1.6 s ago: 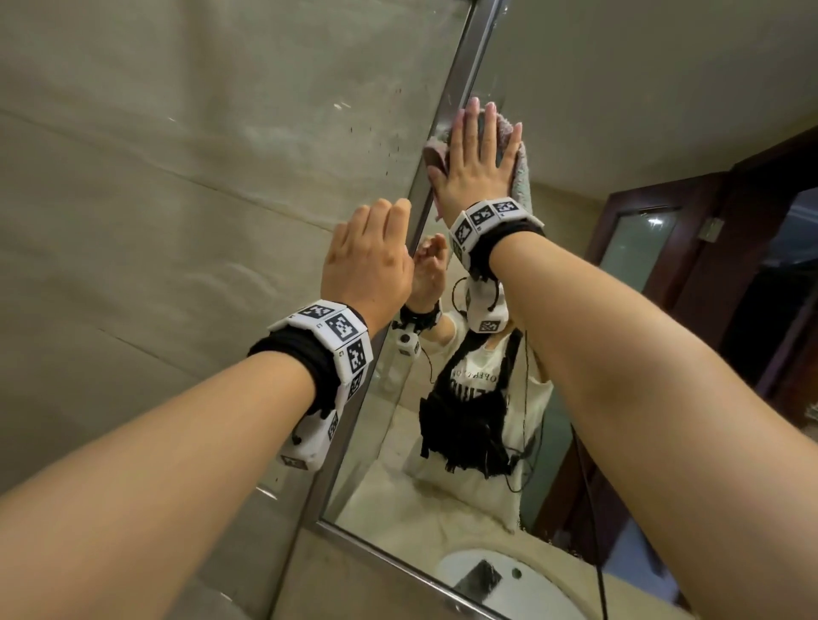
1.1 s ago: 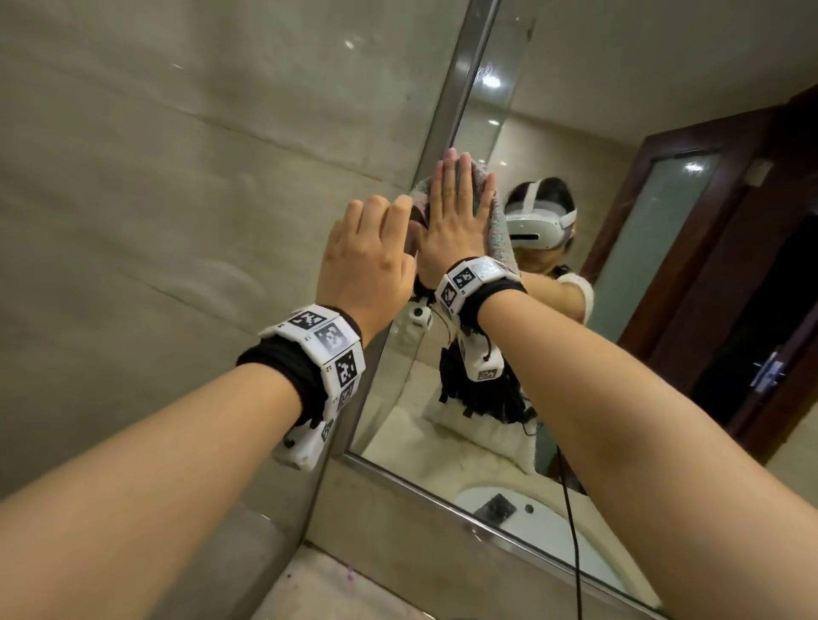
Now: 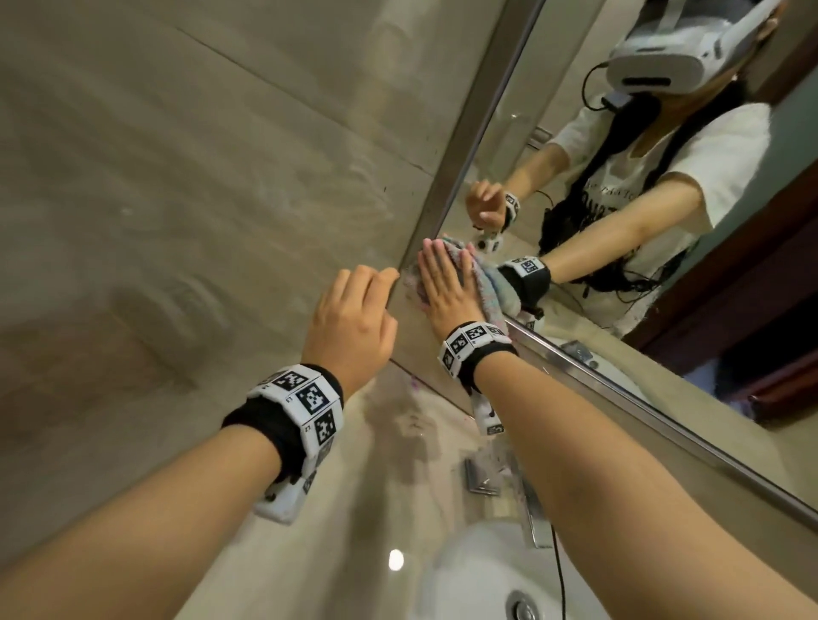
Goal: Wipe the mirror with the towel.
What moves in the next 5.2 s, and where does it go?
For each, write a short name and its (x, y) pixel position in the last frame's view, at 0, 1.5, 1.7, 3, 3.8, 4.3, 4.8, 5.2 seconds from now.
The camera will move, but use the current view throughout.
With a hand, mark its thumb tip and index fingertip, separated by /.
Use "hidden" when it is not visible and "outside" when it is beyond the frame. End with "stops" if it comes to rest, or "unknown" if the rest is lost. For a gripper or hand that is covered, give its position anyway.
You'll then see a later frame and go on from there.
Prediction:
pink and grey towel: (460, 281) outside outside outside outside (582, 284) (606, 336) (792, 416)
left hand: (378, 311)/(392, 278) outside outside outside (692, 18)/outside (509, 255)/(520, 218) (545, 310)/(556, 277) (703, 390)/(708, 353)
right hand: (421, 291)/(422, 255) outside outside unknown

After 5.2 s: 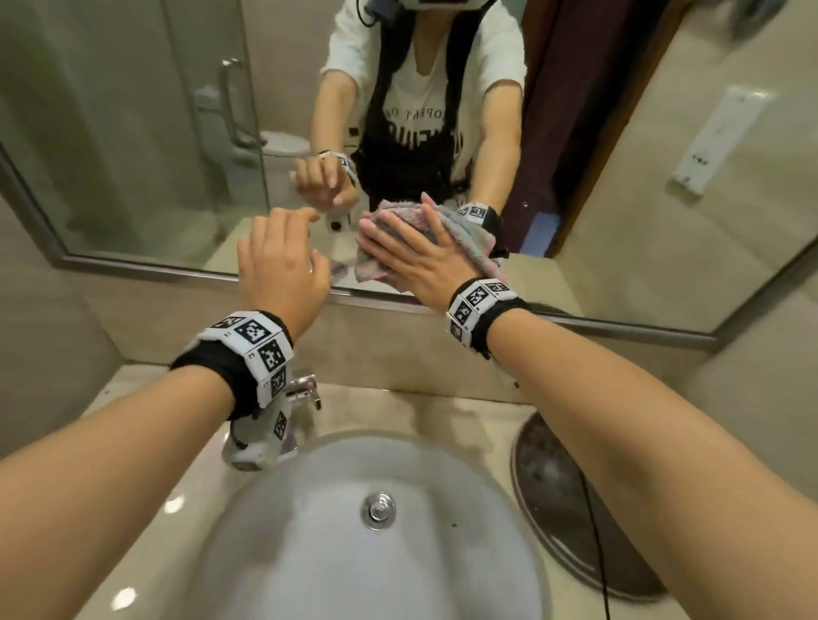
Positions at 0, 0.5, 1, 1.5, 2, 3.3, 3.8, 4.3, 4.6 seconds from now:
pink and grey towel: (424, 243) (603, 289) (704, 306) (649, 268) (521, 199) outside outside outside outside
left hand: (310, 256)/(309, 222) (509, 279)/(507, 246) (575, 289)/(578, 260) (484, 268)/(483, 233) (368, 231)/(368, 192) (698, 186)/(714, 141) (737, 94)/(758, 12) outside outside
right hand: (379, 264)/(358, 229) (560, 300)/(556, 266) (670, 301)/(721, 270) (611, 261)/(660, 221) (474, 206)/(500, 149) (786, 120)/outside outside outside outside

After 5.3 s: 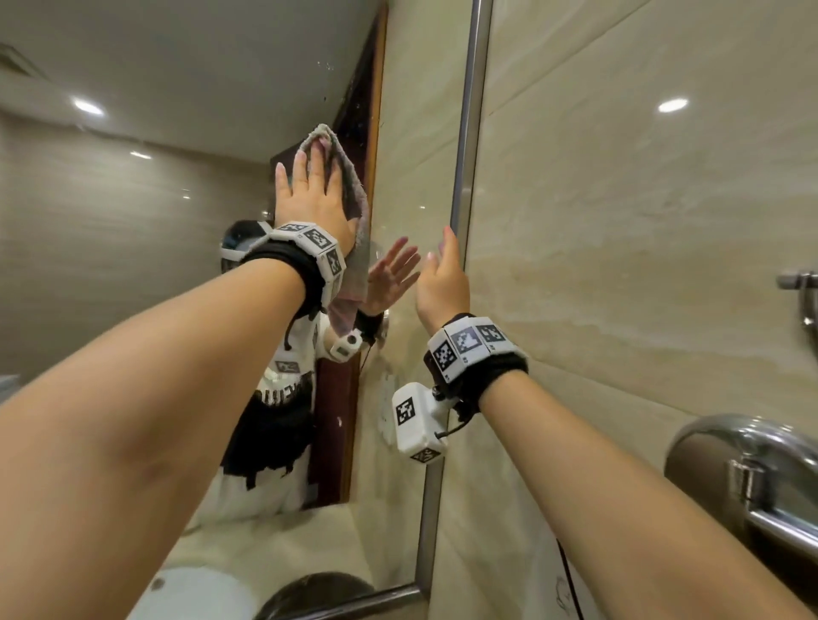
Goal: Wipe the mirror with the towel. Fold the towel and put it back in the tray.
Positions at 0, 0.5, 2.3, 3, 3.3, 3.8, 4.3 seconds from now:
pink and grey towel: (337, 217) (349, 164) (365, 434) (296, 587) (296, 605) outside outside
left hand: (358, 216)/(333, 155) (362, 163)/(337, 91) (387, 442)/(397, 405) (278, 548)/(274, 553) (275, 563)/(270, 557) outside/(250, 559) outside
right hand: (434, 251)/(449, 225) (429, 176)/(445, 149) (436, 418)/(441, 386) outside/(328, 589) outside/(313, 617) (355, 608)/(350, 608) outside/(412, 595)

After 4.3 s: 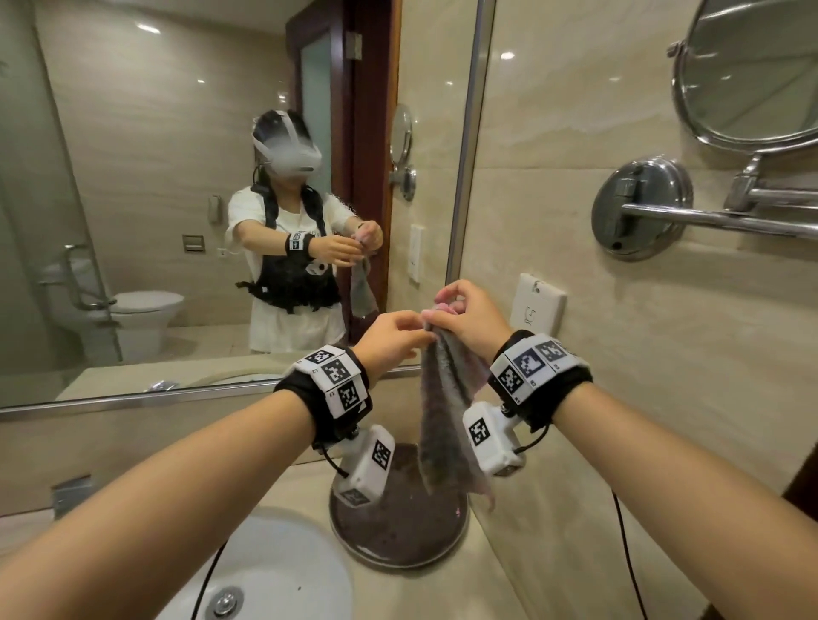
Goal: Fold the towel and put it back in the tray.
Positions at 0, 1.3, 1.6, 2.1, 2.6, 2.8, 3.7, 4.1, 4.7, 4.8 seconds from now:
pink and grey towel: (450, 396) (396, 412) (416, 419) (397, 438) (414, 442) (414, 438) (380, 427) (378, 422) (432, 443) (442, 455)
left hand: (433, 340)/(437, 336) (372, 342)/(404, 341) (378, 355)/(390, 353) (384, 367)/(387, 366) (373, 378)/(378, 378) (375, 373)/(377, 375) (370, 366)/(376, 362) (371, 365)/(375, 363) (390, 406)/(393, 399) (399, 422)/(403, 415)
right hand: (421, 308)/(433, 298) (434, 359)/(426, 366) (428, 361)/(427, 363) (430, 395)/(425, 398) (428, 392)/(428, 391) (429, 384)/(431, 382) (396, 404)/(385, 389) (408, 403)/(401, 403) (462, 393)/(454, 388) (473, 405)/(465, 403)

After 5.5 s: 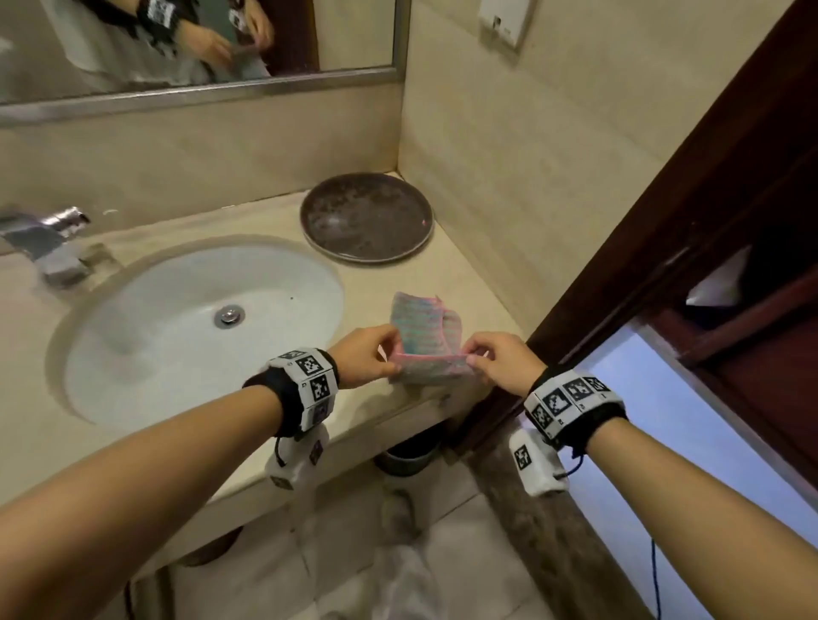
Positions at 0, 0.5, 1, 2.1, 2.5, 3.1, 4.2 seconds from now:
pink and grey towel: (427, 337) (425, 343) (423, 335) (430, 343) (429, 259) (404, 228) (374, 219)
left hand: (397, 366)/(397, 355) (399, 357)/(402, 350) (401, 298)/(398, 290) (409, 307)/(405, 305) (400, 247)/(396, 242) (366, 222)/(361, 209) (342, 198)/(344, 190)
right hand: (467, 359)/(463, 361) (450, 356)/(449, 356) (439, 307)/(437, 301) (454, 317)/(448, 318) (450, 256)/(449, 253) (433, 221)/(440, 208) (388, 198)/(388, 193)

